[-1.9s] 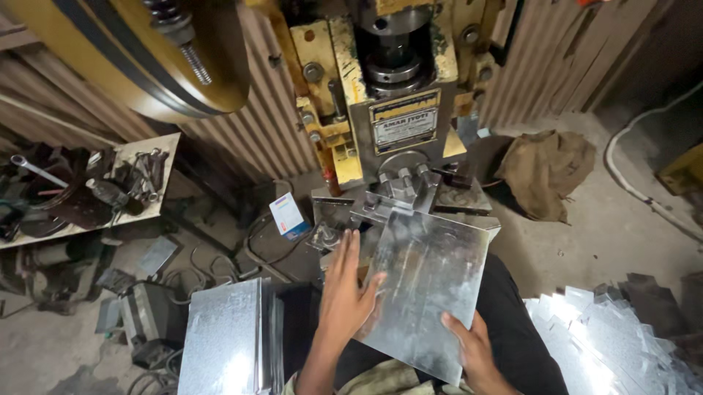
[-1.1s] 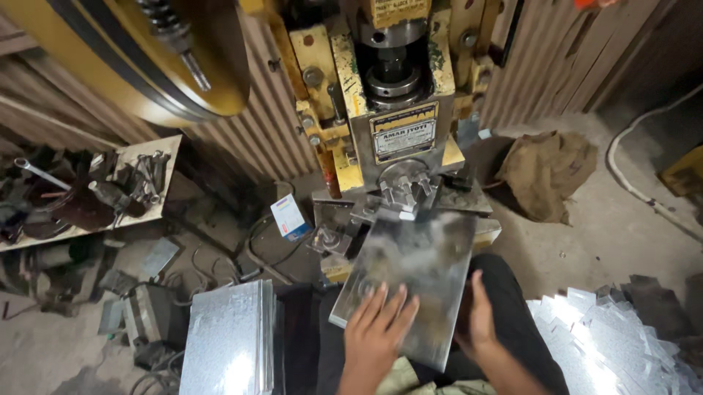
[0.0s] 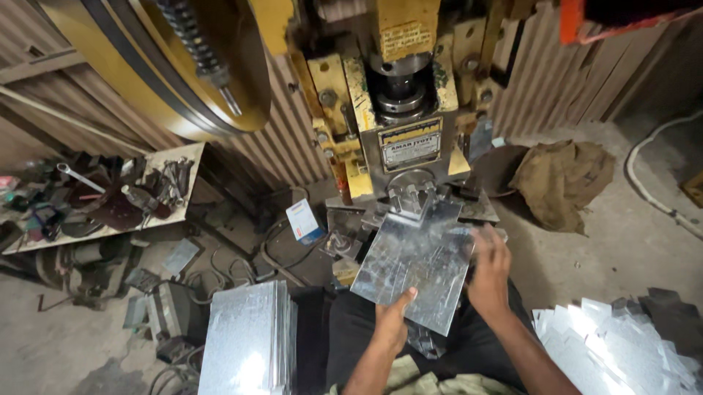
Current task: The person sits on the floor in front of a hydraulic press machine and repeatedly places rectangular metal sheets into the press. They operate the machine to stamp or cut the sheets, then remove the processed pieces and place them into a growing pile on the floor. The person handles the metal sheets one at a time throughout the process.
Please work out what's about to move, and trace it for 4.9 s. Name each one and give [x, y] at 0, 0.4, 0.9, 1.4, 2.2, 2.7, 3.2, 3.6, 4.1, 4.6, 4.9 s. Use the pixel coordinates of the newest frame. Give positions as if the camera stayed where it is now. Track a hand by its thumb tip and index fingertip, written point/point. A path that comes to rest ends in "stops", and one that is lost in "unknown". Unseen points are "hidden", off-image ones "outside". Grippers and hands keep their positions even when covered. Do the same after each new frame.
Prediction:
galvanized metal sheet: [415, 264] [421, 311] [429, 251] [434, 281] [427, 307] [419, 270] [432, 266] [480, 271] [576, 321] hidden hidden
galvanized metal sheet: [242, 342] [242, 342] [242, 342] [242, 342] [242, 342] [242, 342] [242, 342] [242, 342] [250, 344] [296, 311] [454, 304]
left hand: [414, 292]/[401, 274] [387, 386]/[424, 351] [421, 330]/[415, 272] [412, 320]/[419, 301] [417, 354]/[411, 332] [412, 297]/[408, 287] [423, 293]/[414, 279] [319, 288]/[325, 279] [287, 360]/[268, 338] [312, 345]/[302, 331] [399, 312]/[402, 297]
right hand: [461, 268]/[477, 236] [466, 316]/[474, 300] [451, 260]/[453, 246] [485, 277]/[456, 272] [469, 318]/[463, 306] [451, 266]/[448, 255] [462, 261]/[460, 250] [513, 274]/[512, 263] [587, 327]/[590, 323] [498, 321]/[490, 316] [484, 342]/[484, 321]

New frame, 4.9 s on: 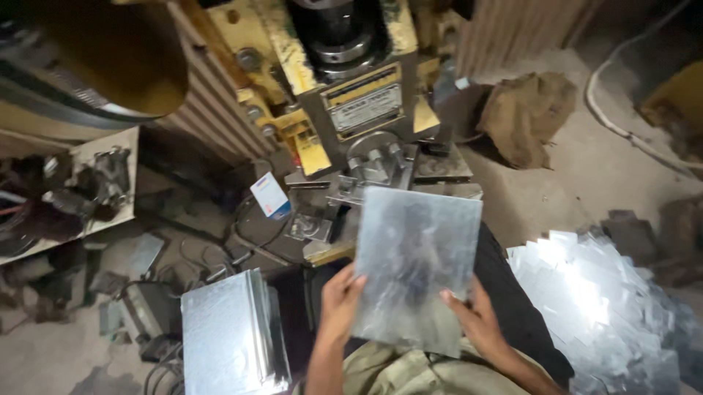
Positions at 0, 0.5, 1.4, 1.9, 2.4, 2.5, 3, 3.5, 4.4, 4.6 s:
galvanized metal sheet: [415, 269] [390, 236] [391, 277] [375, 234] [393, 296] [403, 249] [375, 225] [398, 265] [382, 232] [438, 232]
left hand: [365, 280]/[366, 264] [409, 311]/[391, 269] [387, 320]/[371, 299] [384, 261]/[368, 244] [382, 333]/[386, 294] [375, 342]/[393, 304] [369, 279]/[384, 240] [373, 300]/[365, 280] [378, 259]/[372, 244] [299, 270]/[302, 259]
right hand: [451, 293]/[450, 271] [423, 233]/[424, 218] [430, 281]/[424, 270] [437, 211]/[422, 206] [430, 271]/[435, 260] [429, 276]/[439, 254] [400, 219]/[402, 207] [428, 267]/[419, 257] [423, 216]/[416, 211] [483, 224]/[476, 223]

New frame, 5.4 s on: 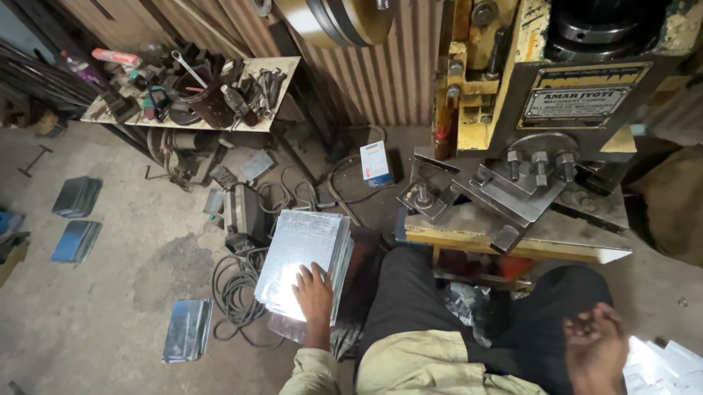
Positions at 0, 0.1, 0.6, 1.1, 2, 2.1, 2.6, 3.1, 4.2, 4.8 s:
galvanized metal sheet: [299, 261] [297, 262] [347, 260] [542, 276] [516, 253] [518, 278] [509, 240] [504, 243] [531, 226] [504, 259]
left hand: [329, 272]/[311, 261] [325, 274]/[312, 261] [295, 283]/[294, 276] [478, 248]/[473, 220] [475, 278]/[501, 261] [468, 302]/[480, 284] [486, 275]/[475, 249] [484, 272]/[477, 251] [485, 269]/[518, 254] [470, 298]/[463, 278]
right hand: [600, 310]/[603, 312] [574, 309]/[577, 310] [526, 320]/[523, 306] [530, 306]/[536, 288] [564, 272]/[537, 259] [543, 290]/[526, 275] [547, 257]/[547, 243] [555, 262]/[591, 232] [580, 250]/[541, 234] [537, 284]/[543, 266]

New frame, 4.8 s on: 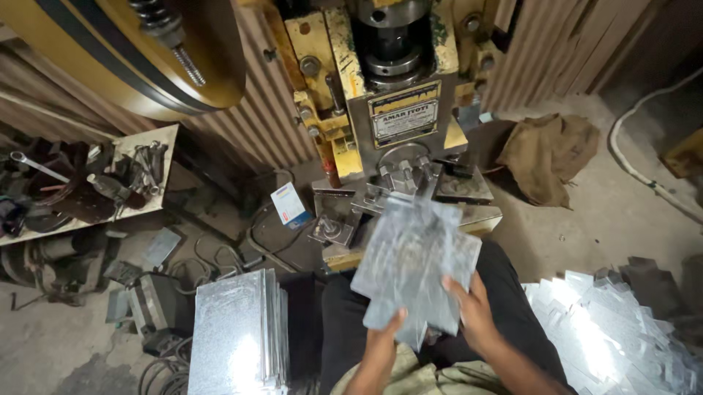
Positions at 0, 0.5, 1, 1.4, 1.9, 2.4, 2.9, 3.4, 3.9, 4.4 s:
galvanized metal sheet: [415, 269] [414, 240] [400, 289] [426, 273] [418, 243] [420, 242] [547, 253] [607, 329] stops
galvanized metal sheet: [226, 330] [226, 330] [226, 330] [226, 330] [226, 330] [226, 330] [226, 330] [225, 354] [350, 305] [410, 255]
left hand: [402, 315]/[394, 298] [403, 271]/[397, 257] [405, 331]/[399, 304] [424, 331]/[440, 310] [408, 287]/[431, 265] [410, 289]/[432, 266] [270, 300]/[236, 294] [271, 353]/[254, 341] [305, 324]/[300, 314] [420, 313]/[411, 274]
right hand: [448, 280]/[449, 262] [446, 238]/[446, 226] [474, 303]/[459, 280] [452, 295]/[445, 289] [441, 250]/[436, 248] [442, 248]/[438, 243] [565, 278]/[560, 267] [457, 295]/[456, 292] [422, 323]/[416, 297] [438, 265]/[439, 254]

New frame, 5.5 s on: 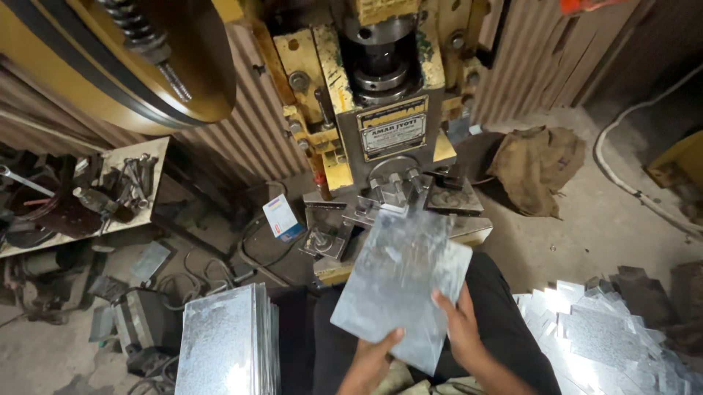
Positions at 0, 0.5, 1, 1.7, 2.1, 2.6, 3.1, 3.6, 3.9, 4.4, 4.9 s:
galvanized metal sheet: [402, 285] [399, 264] [434, 300] [412, 257] [410, 252] [402, 293] [402, 255] [429, 271] [545, 319] hidden hidden
galvanized metal sheet: [216, 346] [216, 346] [216, 346] [216, 346] [216, 346] [216, 346] [216, 346] [216, 346] [216, 365] [217, 363] [410, 304]
left hand: [400, 329]/[385, 302] [402, 292]/[387, 272] outside/[409, 373] [422, 364]/[413, 299] [394, 296]/[411, 273] [374, 342]/[379, 330] [393, 286]/[386, 274] [339, 303]/[359, 286] [257, 337]/[219, 338] outside/[251, 376] [371, 285]/[353, 256]
right hand: [437, 295]/[447, 271] [452, 268]/[474, 238] [459, 325]/[469, 305] [438, 258]/[436, 248] [437, 253]/[432, 243] [435, 324]/[435, 313] [433, 254]/[428, 247] [471, 267]/[464, 265] [566, 297]/[566, 291] [463, 294]/[462, 287] [438, 316]/[442, 296]

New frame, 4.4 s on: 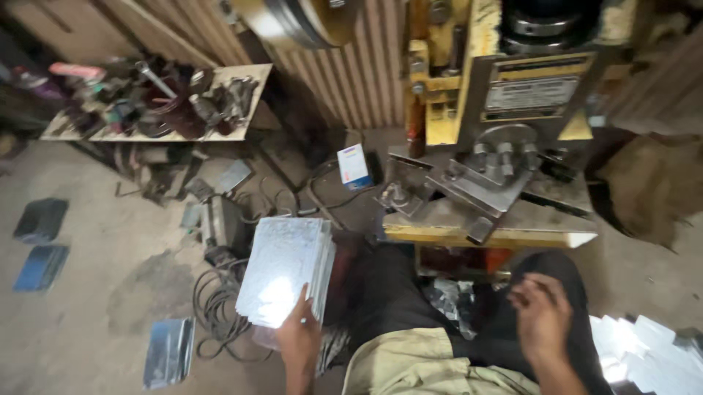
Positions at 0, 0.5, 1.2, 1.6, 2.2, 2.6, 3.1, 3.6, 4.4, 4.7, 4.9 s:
galvanized metal sheet: [281, 271] [491, 275] [500, 233] [487, 288] [481, 238] [474, 251] [498, 256] [507, 221] [485, 231] [486, 231] [495, 235]
left hand: [309, 312]/[302, 293] [442, 246]/[430, 213] [457, 260]/[485, 244] [431, 307]/[440, 277] [467, 264]/[454, 240] [461, 293]/[449, 266] [436, 324]/[458, 287] [463, 263]/[493, 245] [454, 264]/[448, 249] [458, 256]/[450, 238] [418, 242]/[439, 235]
right hand: [531, 285]/[532, 279] [499, 298]/[509, 280] [512, 243]/[516, 228] [510, 284]/[496, 272] [521, 240]/[516, 227] [530, 252]/[529, 222] [499, 277]/[512, 262] [519, 237]/[517, 224] [513, 242]/[507, 237] [515, 236]/[509, 228] [541, 250]/[532, 253]

